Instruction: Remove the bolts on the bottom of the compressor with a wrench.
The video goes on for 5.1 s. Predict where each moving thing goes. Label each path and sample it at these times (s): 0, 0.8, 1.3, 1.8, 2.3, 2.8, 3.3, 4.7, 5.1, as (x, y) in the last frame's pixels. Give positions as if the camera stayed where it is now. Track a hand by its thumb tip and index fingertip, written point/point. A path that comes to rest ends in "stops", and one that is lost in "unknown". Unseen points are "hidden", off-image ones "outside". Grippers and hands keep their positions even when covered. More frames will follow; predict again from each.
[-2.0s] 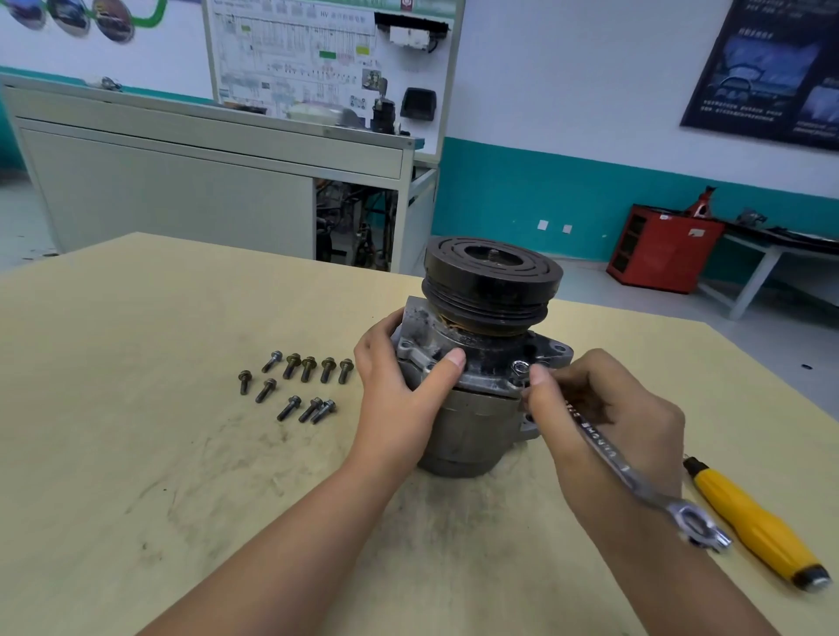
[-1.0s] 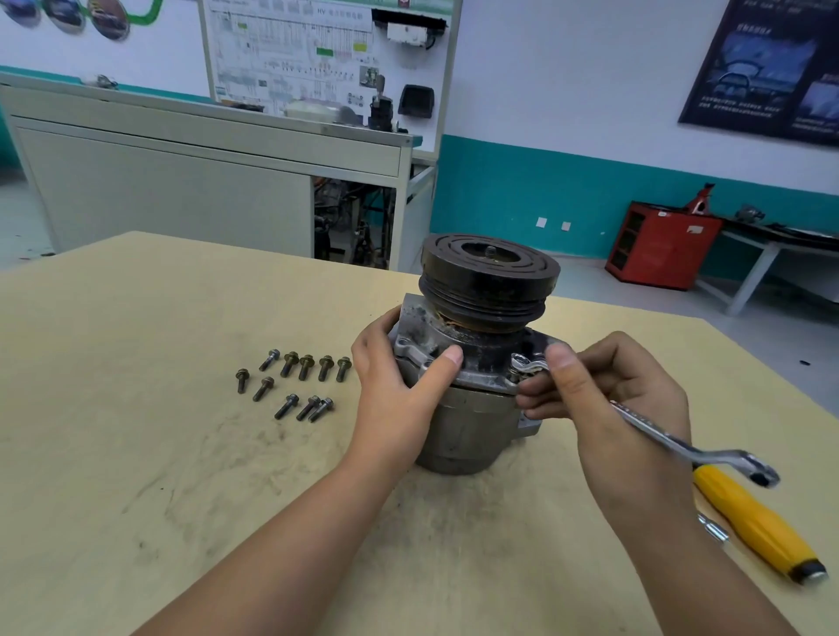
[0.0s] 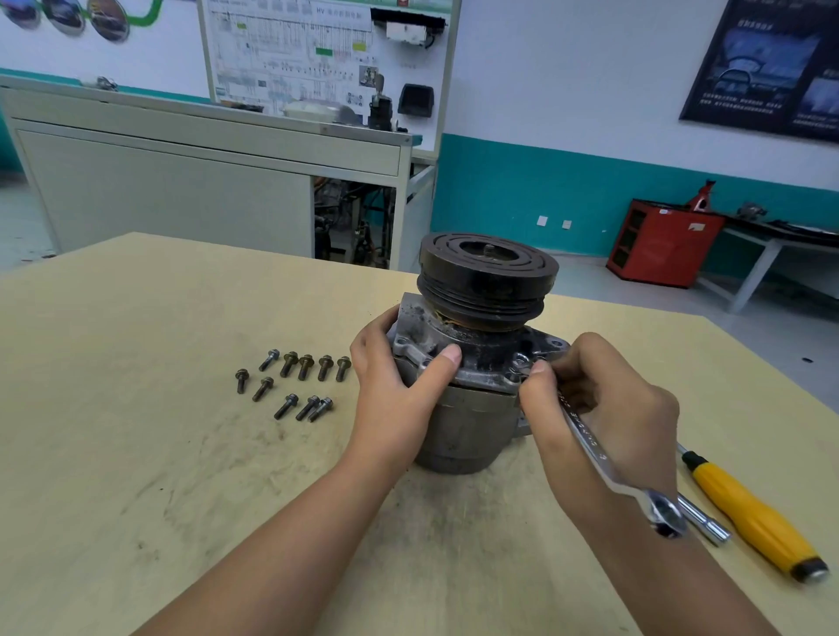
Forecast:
silver double-ended ring wrench: (590, 443) (647, 391) (623, 374) (561, 332) (550, 344) (623, 348) (626, 355) (617, 361) (604, 363)
short hex flange bolt: hidden (514, 374) (514, 372) (516, 374) (517, 372) (517, 372) (517, 369) (430, 313) (282, 361)
left hand: (450, 352)/(410, 302) (451, 352)/(412, 309) (449, 351)/(412, 306) (451, 351)/(410, 304) (452, 350)/(412, 305) (464, 344)/(418, 289) (523, 375)/(508, 355) (427, 310)/(432, 316) (283, 343)/(279, 351)
right hand: (534, 362)/(545, 392) (547, 363)/(555, 373) (569, 355)/(545, 356) (545, 310)/(567, 353) (536, 307)/(542, 338) (607, 330)/(613, 345) (606, 338)/(608, 351) (593, 346)/(589, 359) (575, 352)/(572, 367)

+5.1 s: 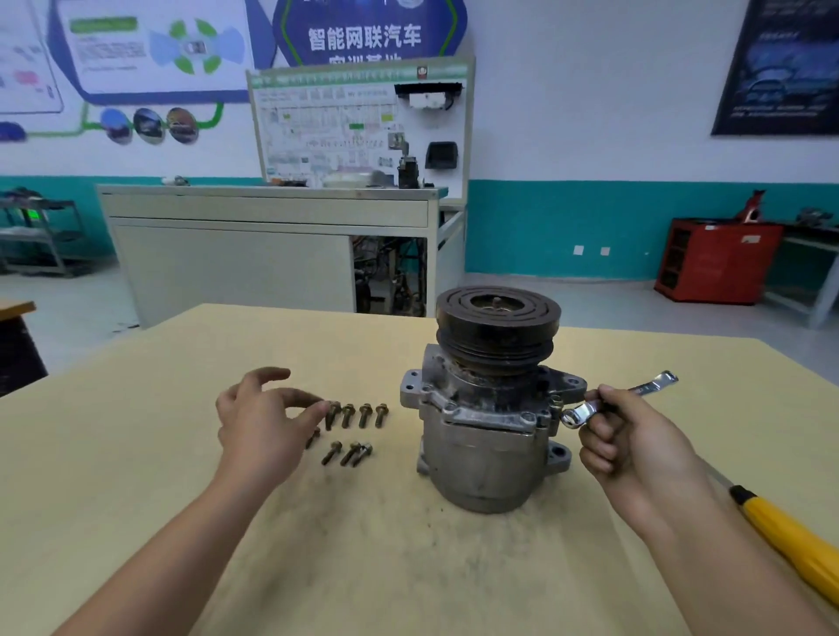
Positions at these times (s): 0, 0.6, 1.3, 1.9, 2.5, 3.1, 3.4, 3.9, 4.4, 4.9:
silver double-ended ring wrench: (621, 397) (624, 393) (670, 373) (630, 445) (576, 455) (580, 454) (580, 449) (565, 470) (562, 474) (571, 427)
short hex flange bolt: (326, 410) (321, 431) (315, 454) stops
left hand: (328, 394)/(324, 402) (310, 433)/(307, 438) (471, 434)/(426, 350) (467, 396)/(417, 337) (468, 400)/(422, 348) (464, 401)/(435, 350) (468, 399)/(444, 348) (516, 433)/(450, 334) (544, 408)/(450, 323) (535, 414)/(434, 325)
right hand: (594, 388)/(589, 403) (594, 387)/(583, 404) (626, 368)/(616, 373) (568, 386)/(593, 417) (552, 403)/(578, 429) (550, 402)/(573, 435) (551, 398)/(573, 436) (530, 415)/(536, 453) (492, 441)/(545, 497) (536, 450)/(573, 506)

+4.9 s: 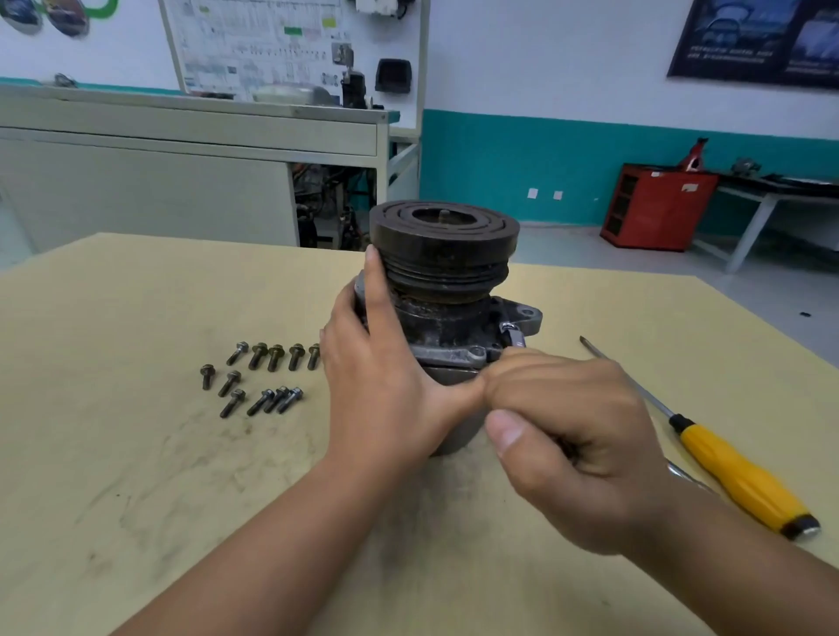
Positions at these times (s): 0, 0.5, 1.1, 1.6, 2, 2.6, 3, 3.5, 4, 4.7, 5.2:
silver double-ended ring wrench: (527, 361) (567, 378) (588, 393) (603, 382) (604, 385) (602, 385) (605, 380) (606, 380) (608, 378) (614, 374) (615, 373)
left hand: (483, 349)/(367, 245) (488, 368)/(368, 244) stops
right hand: (483, 390)/(524, 453) (596, 421)/(651, 485) (600, 380)/(562, 405) (634, 393)/(601, 394) (607, 401)/(613, 441) (603, 397)/(598, 416) (607, 384)/(604, 407) (616, 385)/(599, 397) (618, 383)/(602, 395) (615, 376)/(606, 390) (618, 375)/(611, 386)

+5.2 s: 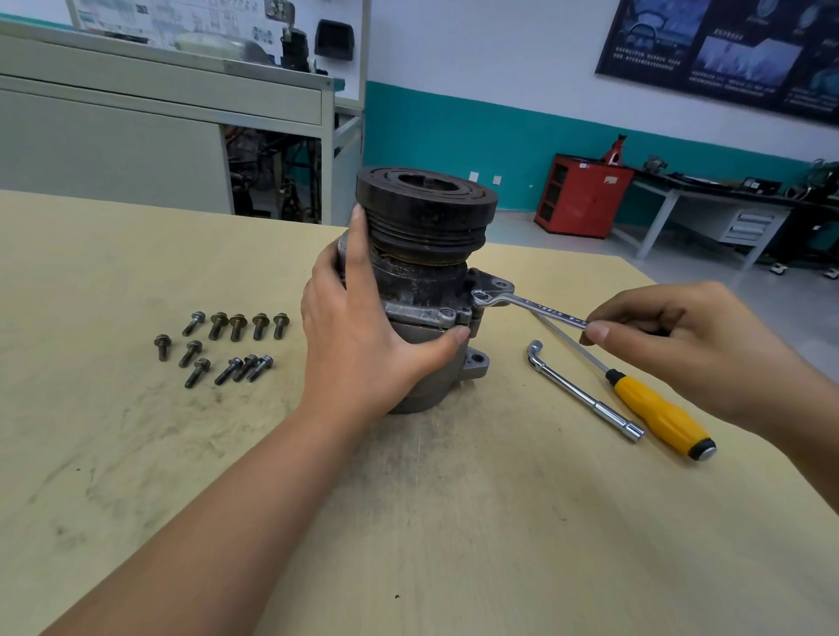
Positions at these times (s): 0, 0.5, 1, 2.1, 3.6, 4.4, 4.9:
silver double-ended ring wrench: (579, 324) (580, 323) (563, 317) (564, 300) (565, 297) (568, 294) (567, 290)
right hand: (581, 326)/(576, 335) (582, 326)/(576, 336) (552, 310)/(597, 343) (583, 294)/(587, 311) (563, 286)/(596, 308) (559, 274)/(597, 295) (554, 273)/(597, 291)

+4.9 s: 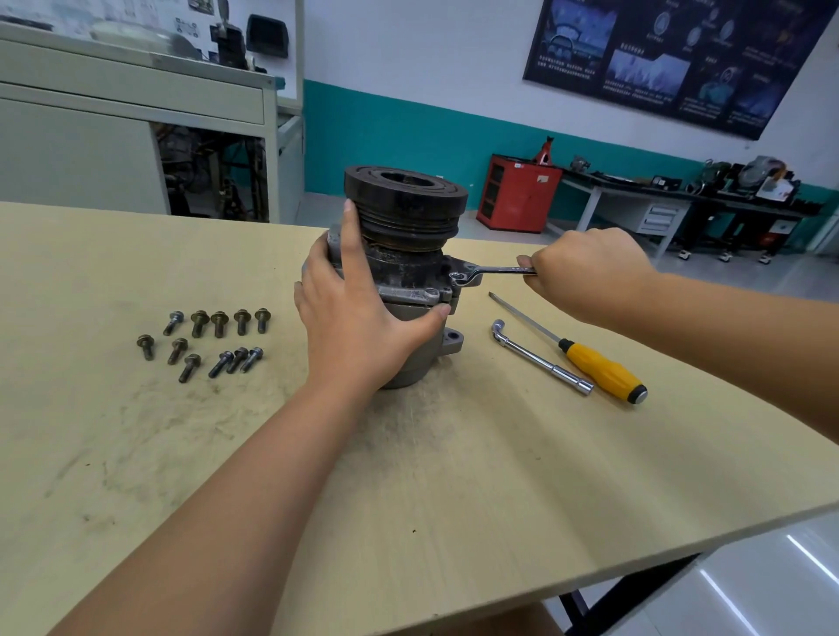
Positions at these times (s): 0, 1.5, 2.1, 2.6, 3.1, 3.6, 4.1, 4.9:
silver double-ended ring wrench: (527, 270) (523, 267) (519, 266) (517, 266) (513, 265) (509, 262) (506, 262) (509, 245)
right hand: (516, 256)/(551, 270) (508, 251)/(542, 266) (502, 251)/(534, 264) (499, 248)/(531, 263) (497, 247)/(527, 262) (490, 246)/(519, 261) (492, 248)/(512, 261) (496, 234)/(523, 267)

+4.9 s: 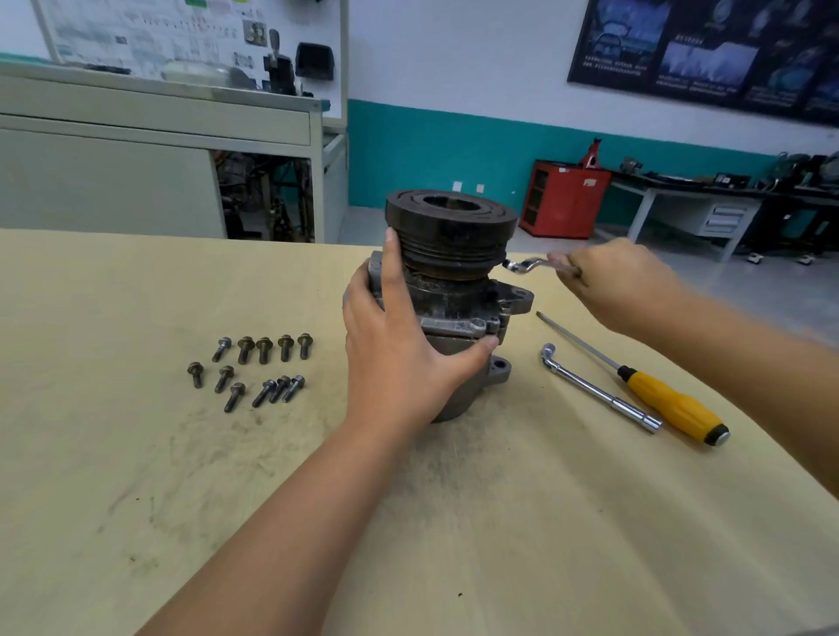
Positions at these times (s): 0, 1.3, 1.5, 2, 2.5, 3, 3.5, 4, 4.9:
silver double-ended ring wrench: (561, 266) (582, 300) (574, 304) (547, 312) (509, 305) (508, 310) (515, 321) (528, 332) (556, 335)
left hand: (494, 335)/(393, 221) (464, 339)/(371, 238) (463, 338)/(373, 240) (463, 338)/(373, 240) (458, 336)/(375, 240) (443, 322)/(381, 249) (472, 320)/(389, 250) (491, 329)/(389, 260) (493, 330)/(388, 258)
right hand: (546, 254)/(577, 290) (590, 293)/(582, 316) (575, 293)/(573, 311) (592, 332)/(596, 339) (494, 337)/(464, 323) (474, 352)/(444, 340) (502, 362)/(471, 357) (566, 409)/(553, 398) (630, 355)/(618, 389)

